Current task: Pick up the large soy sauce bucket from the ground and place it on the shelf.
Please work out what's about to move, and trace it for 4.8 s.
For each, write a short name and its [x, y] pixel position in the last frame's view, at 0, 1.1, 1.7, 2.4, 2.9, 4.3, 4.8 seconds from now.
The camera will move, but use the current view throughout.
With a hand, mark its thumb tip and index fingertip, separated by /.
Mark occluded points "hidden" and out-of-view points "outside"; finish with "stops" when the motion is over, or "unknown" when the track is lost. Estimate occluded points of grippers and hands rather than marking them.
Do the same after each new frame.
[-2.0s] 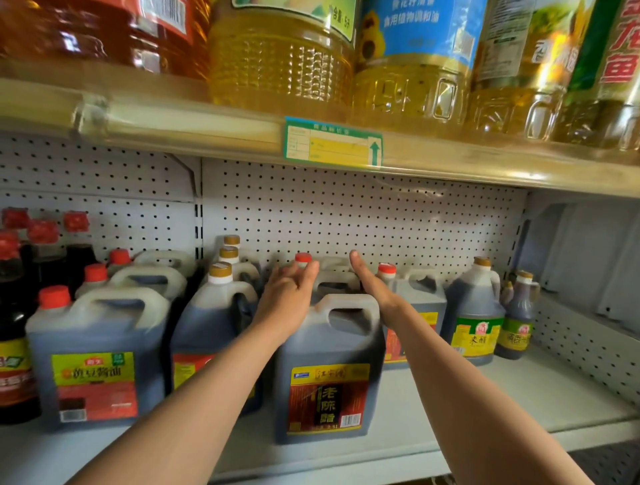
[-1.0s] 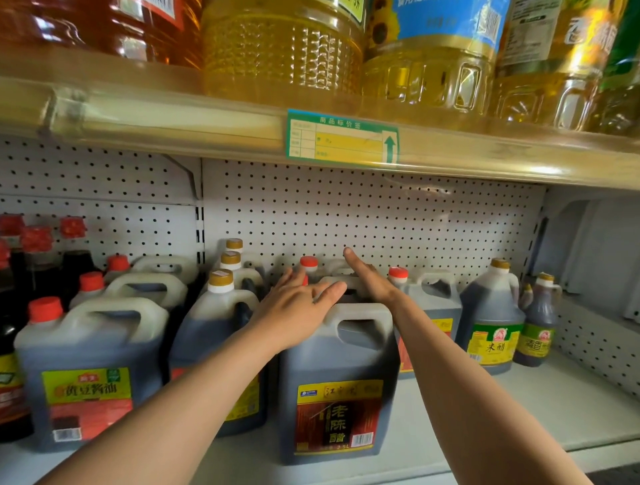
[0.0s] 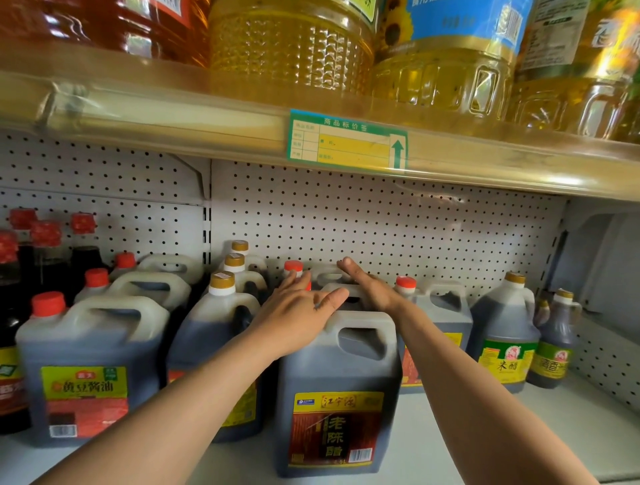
large red-capped jug with red and yellow label: [338, 395] [338, 395] [336, 391] [332, 389] [331, 386] [318, 359] [318, 356]
large red-capped jug with red and yellow label: [330, 300] [331, 304] [333, 308] [333, 308] [329, 307] [318, 283] [318, 282]
left hand: [345, 290]/[336, 287] [337, 291]/[315, 266] [343, 385]/[298, 328] [340, 397]/[286, 295] [329, 428]/[329, 311] [312, 393]/[316, 291] [312, 390]/[320, 294]
right hand: [340, 257]/[334, 271] [361, 259]/[344, 269] [370, 361]/[363, 324] [359, 417]/[382, 307] [347, 431]/[366, 312] [332, 389]/[346, 291] [340, 382]/[346, 292]

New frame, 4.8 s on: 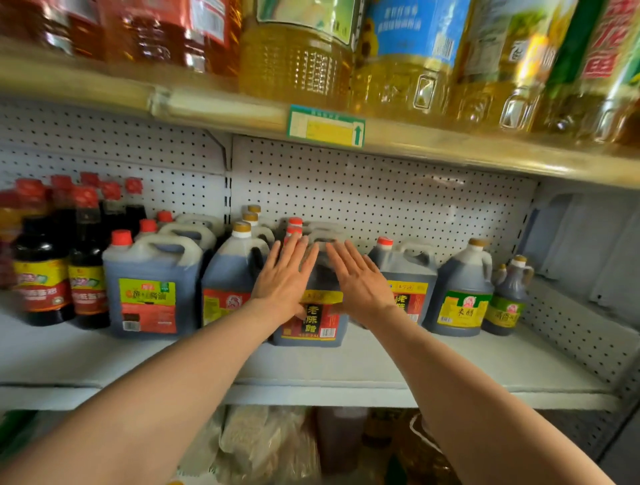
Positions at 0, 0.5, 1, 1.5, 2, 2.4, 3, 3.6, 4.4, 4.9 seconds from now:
left hand: [304, 310]/[312, 240] [334, 401]/[313, 371] outside/[297, 484] outside outside outside outside outside outside outside
right hand: [325, 306]/[332, 241] [342, 390]/[375, 347] outside outside outside outside outside outside outside outside

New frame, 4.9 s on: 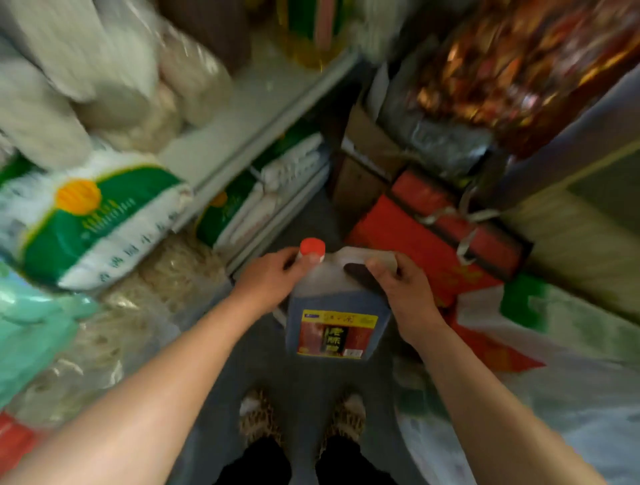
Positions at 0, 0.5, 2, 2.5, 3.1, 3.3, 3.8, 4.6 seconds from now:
large red-capped jug with red and yellow label: [338, 305] outside outside outside outside stops

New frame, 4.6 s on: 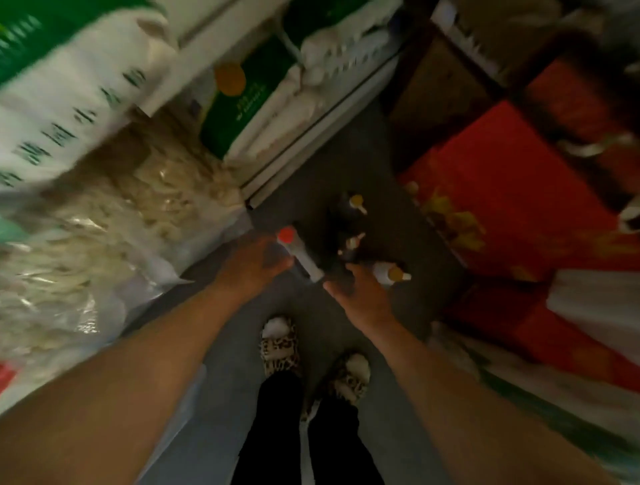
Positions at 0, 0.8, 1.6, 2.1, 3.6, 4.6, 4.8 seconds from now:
large red-capped jug with red and yellow label: [301, 256] [293, 277] [294, 263] [295, 280] hidden hidden hidden
left hand: [294, 261]/[281, 244] [279, 283]/[275, 257] [278, 255]/[276, 237] [273, 240]/[274, 238] unknown
right hand: [320, 281]/[342, 266] [306, 281]/[311, 274] [306, 256]/[313, 244] [312, 245]/[325, 252] unknown

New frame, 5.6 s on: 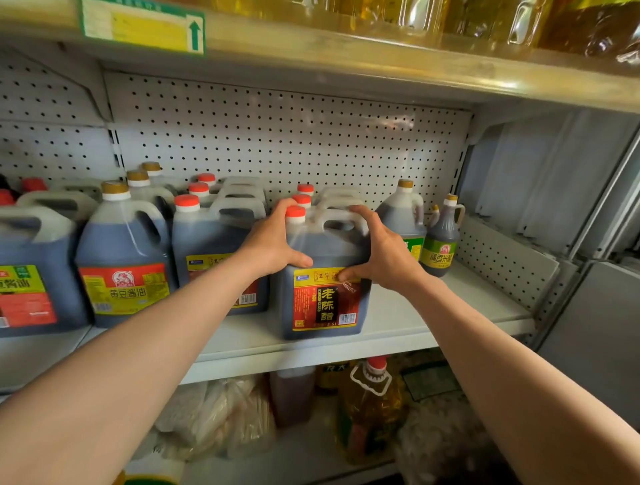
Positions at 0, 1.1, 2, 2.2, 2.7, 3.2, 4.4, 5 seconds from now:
large red-capped jug with red and yellow label: [328, 197] [328, 197] [328, 197] [328, 197] [320, 197] [320, 200] [307, 193] [307, 193]
left hand: [312, 265]/[298, 209] [316, 184]/[312, 180] [321, 184]/[309, 201] [308, 194]/[307, 203] [326, 171]/[315, 173] [324, 176]/[306, 190] [321, 274]/[300, 201] [319, 280]/[296, 204]
right hand: [341, 280]/[352, 212] [350, 186]/[352, 193] [347, 190]/[343, 192] [345, 189]/[338, 192] [347, 172]/[345, 182] [342, 176]/[341, 181] [338, 272]/[359, 204] [348, 280]/[356, 207]

